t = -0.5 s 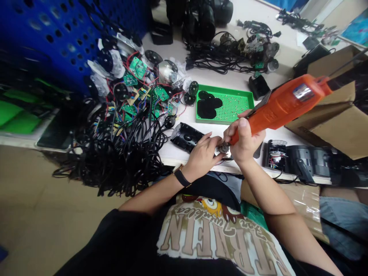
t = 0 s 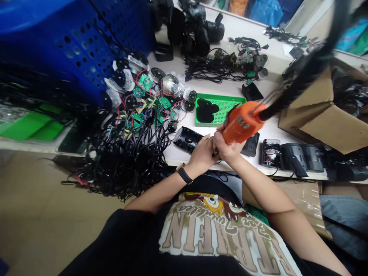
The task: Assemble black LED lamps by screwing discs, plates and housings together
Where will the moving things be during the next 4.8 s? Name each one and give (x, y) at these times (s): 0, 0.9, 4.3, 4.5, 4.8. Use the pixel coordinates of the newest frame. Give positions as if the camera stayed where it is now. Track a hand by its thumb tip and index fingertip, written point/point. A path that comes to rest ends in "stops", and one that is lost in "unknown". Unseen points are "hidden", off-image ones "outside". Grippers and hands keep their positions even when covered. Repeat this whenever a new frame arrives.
orange electric screwdriver: (266, 110) (278, 111) hidden hidden (290, 96)
left hand: (220, 151)/(221, 142) (226, 152)/(224, 147) (214, 116)/(216, 115) (223, 115)/(221, 114) (231, 111)/(227, 110)

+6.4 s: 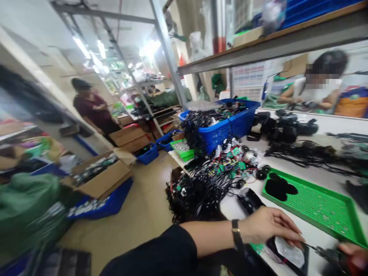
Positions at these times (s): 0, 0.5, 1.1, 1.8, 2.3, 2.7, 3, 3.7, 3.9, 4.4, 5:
orange electric screwdriver: hidden hidden outside outside (367, 231) outside outside outside outside outside outside
black perforated disc: hidden hidden hidden (284, 184) (307, 219) (294, 224) (290, 239) (295, 245) stops
LED plate with motor and wired circuit board: (289, 251) (289, 251) (289, 251) (289, 251) (289, 251) (289, 251) (296, 247) (299, 253) stops
left hand: (303, 240)/(297, 234) (292, 238)/(294, 234) (318, 258)/(314, 232) (280, 189)/(289, 184) (320, 249)/(321, 219) (298, 241)/(304, 222) (299, 257)/(296, 235) (299, 258)/(302, 240) (299, 259)/(302, 240) (298, 258)/(303, 240) (300, 258)/(302, 243)

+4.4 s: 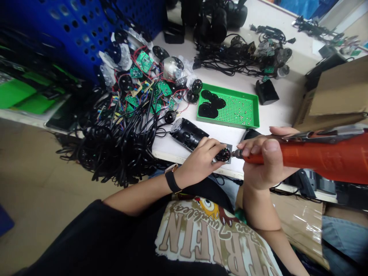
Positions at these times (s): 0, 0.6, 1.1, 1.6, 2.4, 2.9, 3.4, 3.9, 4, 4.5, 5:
orange electric screwdriver: (313, 155) (311, 158) (315, 150) (294, 86) (264, 34) stops
black perforated disc: (223, 155) (223, 155) (222, 155) (220, 152) (231, 165) (232, 172) (244, 162) (213, 142) (212, 142) (209, 137) (207, 138)
LED plate with motor and wired circuit board: (225, 157) (225, 157) (224, 157) (221, 155) (226, 174) (228, 183) (239, 174) (212, 153) (210, 152) (205, 147) (205, 149)
black housing half with clear lens: (189, 134) (189, 134) (189, 134) (189, 134) (188, 136) (189, 137) (197, 146) (210, 154) (208, 154) (205, 150) (204, 151)
left hand: (225, 162)/(229, 148) (226, 162)/(228, 151) (227, 161)/(228, 153) (220, 163)/(225, 143) (195, 148)/(177, 134) (184, 143)/(180, 128) (197, 154)/(206, 139) (201, 139)/(213, 136) (200, 138)/(213, 137) (196, 136)/(211, 141) (192, 136)/(210, 140)
right hand: (265, 137)/(276, 132) (256, 141)/(264, 137) (247, 139)/(254, 132) (263, 104)/(270, 91) (233, 177)/(235, 180) (238, 184)/(237, 185) (247, 175)/(252, 177) (224, 150)/(225, 155) (221, 148)/(222, 153) (216, 144)/(217, 148) (215, 144)/(215, 149)

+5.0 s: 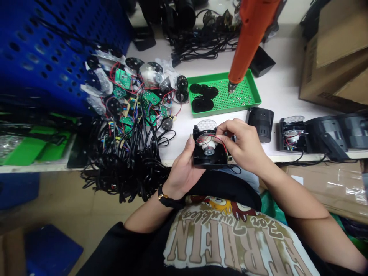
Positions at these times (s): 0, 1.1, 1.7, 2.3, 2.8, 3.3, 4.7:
black perforated disc: (207, 133) (207, 135) (200, 137) (199, 139) (200, 141) (203, 146) (202, 147)
LED plate with motor and wired circuit board: (208, 144) (209, 146) (201, 148) (202, 149) (204, 152) (207, 157) (207, 158)
black housing half with clear lens: (209, 146) (210, 147) (201, 147) (202, 147) (204, 150) stops
left hand: (193, 135)/(211, 133) (195, 138)/(209, 135) (183, 137)/(195, 128) (184, 137)/(189, 124) (190, 146)/(190, 128) (207, 155)/(201, 133) unknown
right hand: (217, 135)/(219, 141) (218, 137)/(218, 142) (218, 142)/(215, 130) (209, 143)/(199, 131) (211, 148)/(199, 132) (214, 146)/(206, 149) (213, 158)/(206, 138)

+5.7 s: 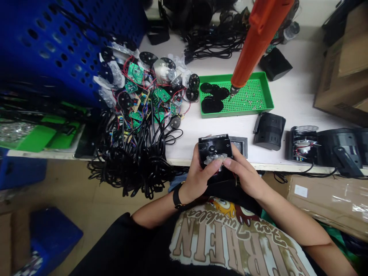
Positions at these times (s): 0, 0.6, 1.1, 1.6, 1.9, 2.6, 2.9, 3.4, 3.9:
black perforated disc: (214, 149) (212, 147) (201, 140) (201, 139) (200, 139) (199, 142) (197, 144) (202, 143) (206, 143)
LED plate with motor and wired circuit board: (216, 159) (216, 157) (204, 149) (202, 148) (201, 149) (200, 154) (200, 154) (206, 154) (208, 152)
black housing half with clear lens: (216, 157) (215, 156) (204, 148) (203, 148) (202, 148) (199, 151) (199, 152) (203, 149) (207, 147)
left hand: (219, 160)/(212, 142) (211, 153)/(212, 143) (187, 137)/(207, 137) (190, 135)/(205, 133) (190, 135)/(203, 134) (187, 137)/(204, 137) (189, 138)/(201, 134) unknown
right hand: (222, 158)/(213, 141) (239, 145)/(216, 136) (232, 178)/(232, 148) (232, 173)/(225, 172) (229, 169)/(226, 173) (230, 160)/(219, 164) (228, 173)/(228, 165) (222, 168)/(210, 173) (215, 170)/(209, 173)

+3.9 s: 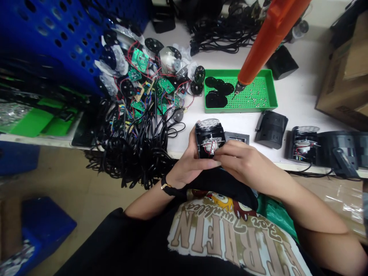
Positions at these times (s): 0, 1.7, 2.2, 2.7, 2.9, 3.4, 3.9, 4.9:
black perforated disc: (210, 136) (200, 136) (207, 134) (207, 132) (210, 134) (211, 135) (211, 136) (217, 137)
LED plate with motor and wired circuit board: (211, 146) (209, 145) (211, 143) (212, 141) (215, 144) (216, 146) (215, 147) (220, 148)
black housing half with clear lens: (210, 141) (204, 141) (209, 139) (210, 135) (213, 139) (214, 143) (215, 145) (220, 146)
black housing half with bracket: (271, 129) (271, 129) (271, 129) (271, 127) (268, 129) (282, 137) (286, 131) (282, 138)
left hand: (218, 164)/(205, 122) (225, 156)/(185, 121) (219, 155)/(198, 119) (225, 153)/(195, 115) (227, 160)/(194, 118) (199, 142)/(198, 117) (203, 141)/(203, 118) (197, 140)/(206, 119)
right hand: (218, 163)/(212, 166) (231, 163)/(223, 157) (227, 165)/(222, 156) (258, 134)/(279, 119) (260, 137)/(277, 121) (257, 162)/(310, 134) (271, 153)/(305, 129) (263, 162)/(306, 134)

